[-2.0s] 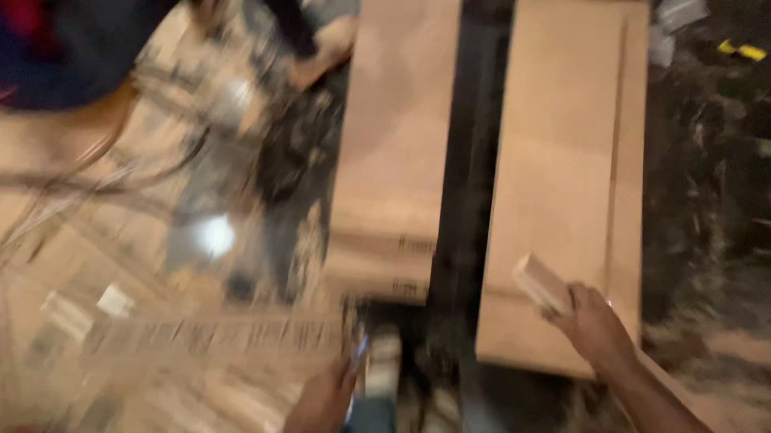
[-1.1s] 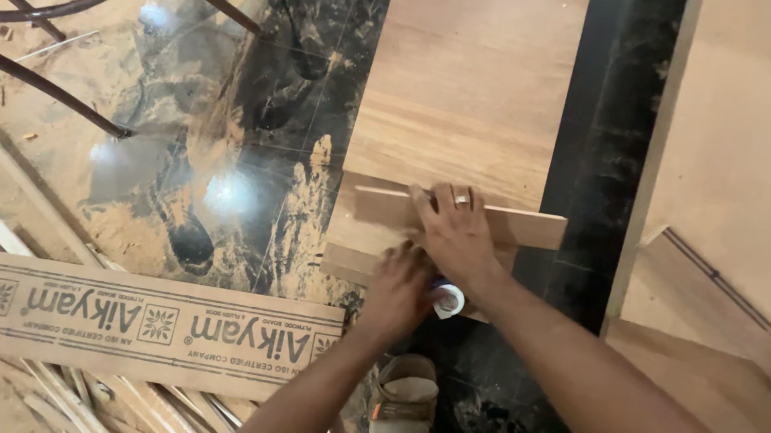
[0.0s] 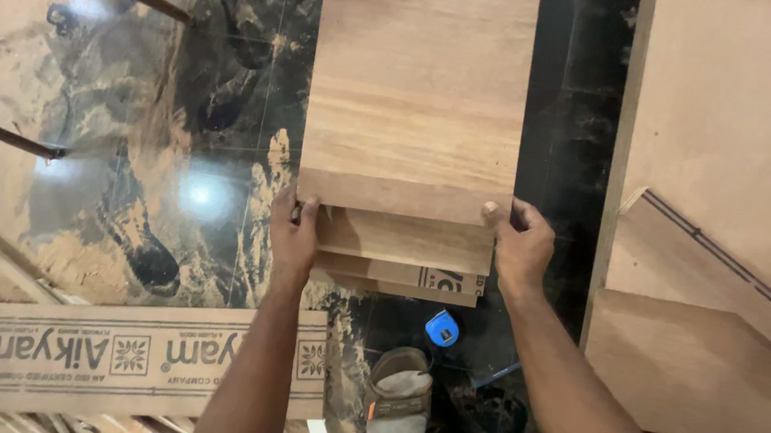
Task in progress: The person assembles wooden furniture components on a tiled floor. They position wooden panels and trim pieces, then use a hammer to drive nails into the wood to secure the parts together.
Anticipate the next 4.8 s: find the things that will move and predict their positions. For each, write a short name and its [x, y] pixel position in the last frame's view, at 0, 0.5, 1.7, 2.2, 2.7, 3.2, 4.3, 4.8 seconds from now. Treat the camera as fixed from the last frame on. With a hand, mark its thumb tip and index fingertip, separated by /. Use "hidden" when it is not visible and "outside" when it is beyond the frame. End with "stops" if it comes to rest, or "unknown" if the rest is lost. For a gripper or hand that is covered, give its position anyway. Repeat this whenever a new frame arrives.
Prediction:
plain plywood strip: [405, 198] [408, 203] [384, 161] [376, 172] [396, 180] [388, 180] [192, 214] [192, 214]
left hand: [315, 200]/[299, 178] [314, 199]/[300, 178] [292, 153]/[286, 143] [283, 162]/[272, 157] [296, 166]/[281, 157] [367, 186]/[340, 142] unknown
right hand: [492, 204]/[510, 197] [470, 233]/[499, 198] [462, 181]/[501, 141] [464, 194]/[502, 162] [468, 210]/[510, 173] [476, 205]/[523, 152] unknown

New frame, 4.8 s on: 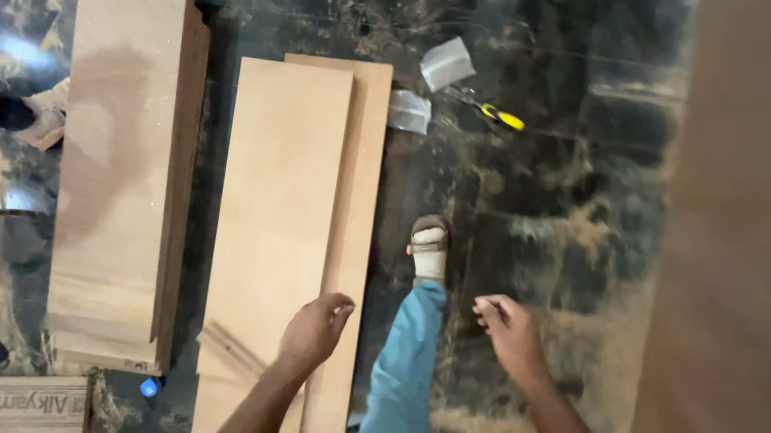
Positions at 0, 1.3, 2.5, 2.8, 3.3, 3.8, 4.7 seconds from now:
clear plastic bag of nails: [408, 112] [427, 208] outside outside outside outside outside
left hand: [350, 309]/[351, 306] [435, 255]/[433, 246] outside outside outside outside outside
right hand: [486, 306]/[481, 307] [469, 195]/[429, 212] outside outside outside outside outside

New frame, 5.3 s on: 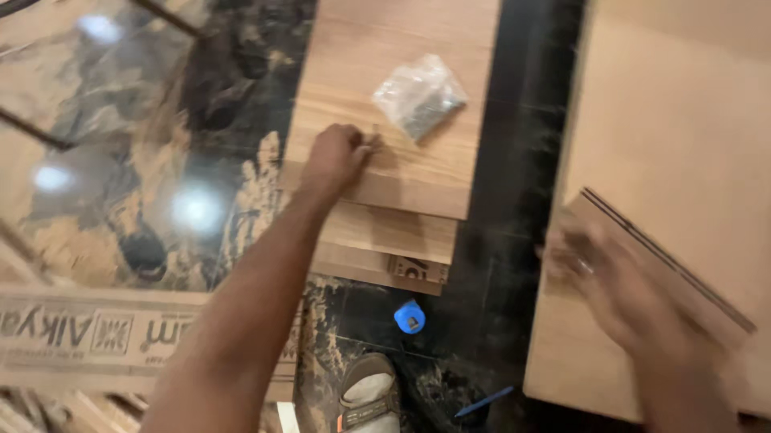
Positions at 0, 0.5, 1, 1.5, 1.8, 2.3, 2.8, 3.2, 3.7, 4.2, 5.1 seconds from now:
wooden-handled hammer: hidden outside outside [575, 332] [312, 283] [229, 325] [246, 301] [257, 248] [269, 242] [279, 240] [235, 269]
small bunch of nails: [370, 140] [400, 151] stops
right hand: [600, 230]/[570, 229] outside outside [540, 257]/[540, 232] [403, 158]/[405, 163] [364, 149]/[373, 140] [306, 174]/[303, 167] [305, 173]/[303, 170] [310, 173]/[303, 171] [308, 177]/[303, 170] [326, 199]/[342, 142]

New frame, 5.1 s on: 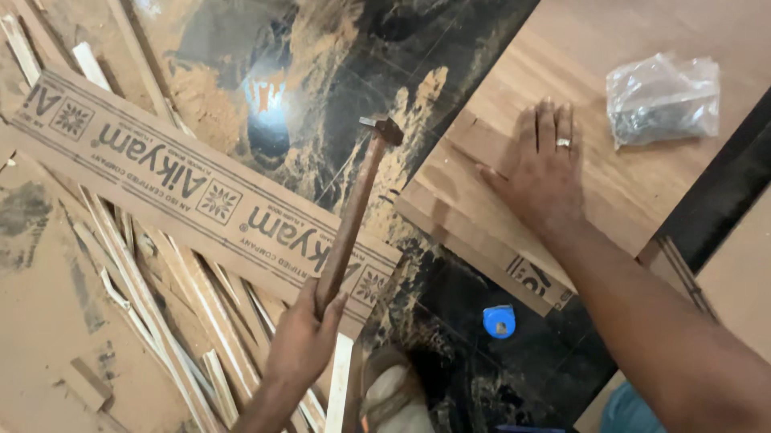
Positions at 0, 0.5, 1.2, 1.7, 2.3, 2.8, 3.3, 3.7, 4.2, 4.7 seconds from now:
plain plywood strip: [545, 200] [545, 200] [550, 187] [558, 182] [574, 180] [589, 179] [589, 189] [591, 196] stops
wooden-handled hammer: [353, 216] [357, 158] [362, 157] [362, 157] [362, 157] [362, 157] [362, 157] [340, 141] [371, 177] [365, 150]
left hand: [345, 299]/[331, 293] [342, 211]/[327, 175] [448, 142]/[451, 116] [453, 126]/[455, 109] [468, 119]/[463, 95] [472, 115]/[466, 92] [455, 122]/[453, 101] [373, 155]/[352, 115] [336, 248]/[329, 237] [329, 243]/[318, 227]
right hand: [478, 174]/[530, 114] [478, 181]/[530, 112] [475, 176]/[527, 106] [479, 170]/[535, 105] [649, 223]/[705, 213] [651, 231]/[672, 219] [526, 198]/[623, 147] [474, 178]/[534, 95] [473, 182]/[532, 103] [470, 184]/[534, 105]

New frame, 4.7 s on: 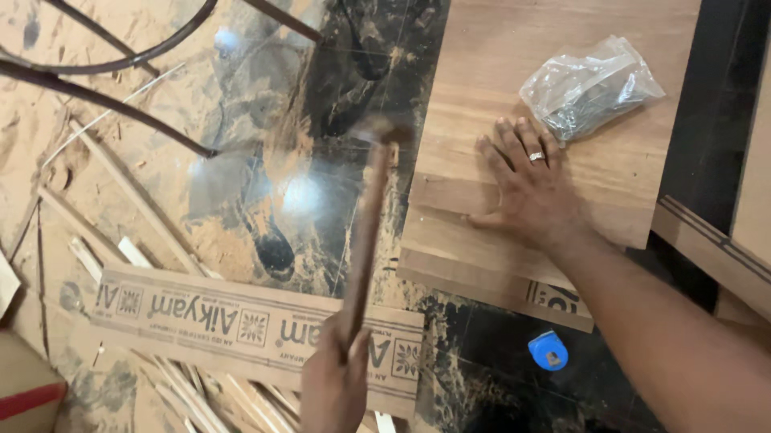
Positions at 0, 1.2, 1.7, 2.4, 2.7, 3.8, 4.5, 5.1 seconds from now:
wooden-handled hammer: [365, 235] [339, 221] [246, 403] [391, 235] [379, 230] [507, 213] [532, 221] [544, 215]
left hand: [361, 329]/[349, 318] [348, 329]/[336, 329] [356, 334]/[344, 329] [387, 312]/[368, 310] [384, 301]/[366, 302] [496, 297]/[476, 294] [517, 303]/[494, 304] [518, 303]/[493, 300]
right hand: [465, 222]/[482, 134] [468, 219]/[479, 134] [467, 219]/[480, 133] [469, 206]/[492, 124] [535, 124]/[532, 114] [635, 148]/[631, 141] [632, 149]/[630, 141] [621, 156]/[624, 145]

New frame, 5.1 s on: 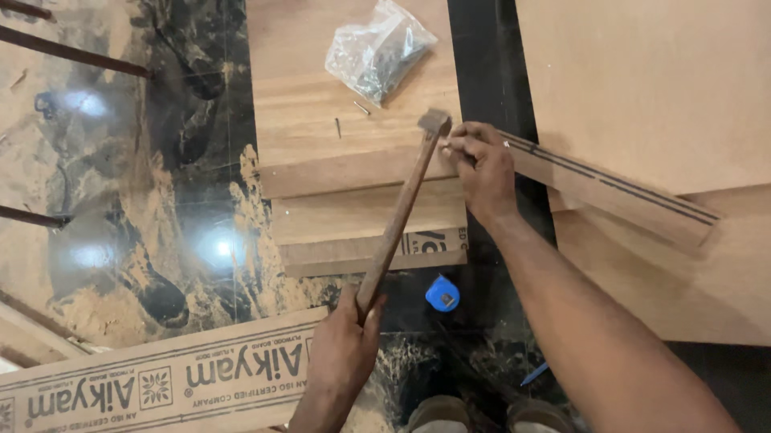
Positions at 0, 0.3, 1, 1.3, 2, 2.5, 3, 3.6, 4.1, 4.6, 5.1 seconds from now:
wooden-handled hammer: [400, 214] [391, 224] [379, 228] [375, 241] [196, 199] [377, 238] [400, 224] [374, 219] [331, 274] [326, 262] [335, 260]
steel nail: [361, 108] [361, 108] [361, 108] [361, 108] [361, 108] hidden hidden hidden [378, 110] [359, 148] [357, 177]
left hand: [381, 299]/[363, 301] [375, 302]/[358, 301] [364, 309]/[351, 308] [364, 303]/[350, 297] [345, 307]/[340, 296] [366, 295]/[351, 288] [360, 297]/[343, 291] [350, 291]/[329, 289] [330, 347]/[326, 349] [324, 335]/[316, 334] [332, 331]/[324, 336]
right hand: [447, 155]/[448, 145] [451, 184]/[470, 127] [456, 180]/[488, 97] [458, 188]/[449, 103] [465, 195]/[451, 102] [465, 199]/[451, 105] [470, 200]/[457, 104] [464, 201]/[453, 104] [392, 121]/[397, 118] [380, 155]/[380, 150] [380, 174]/[378, 170]

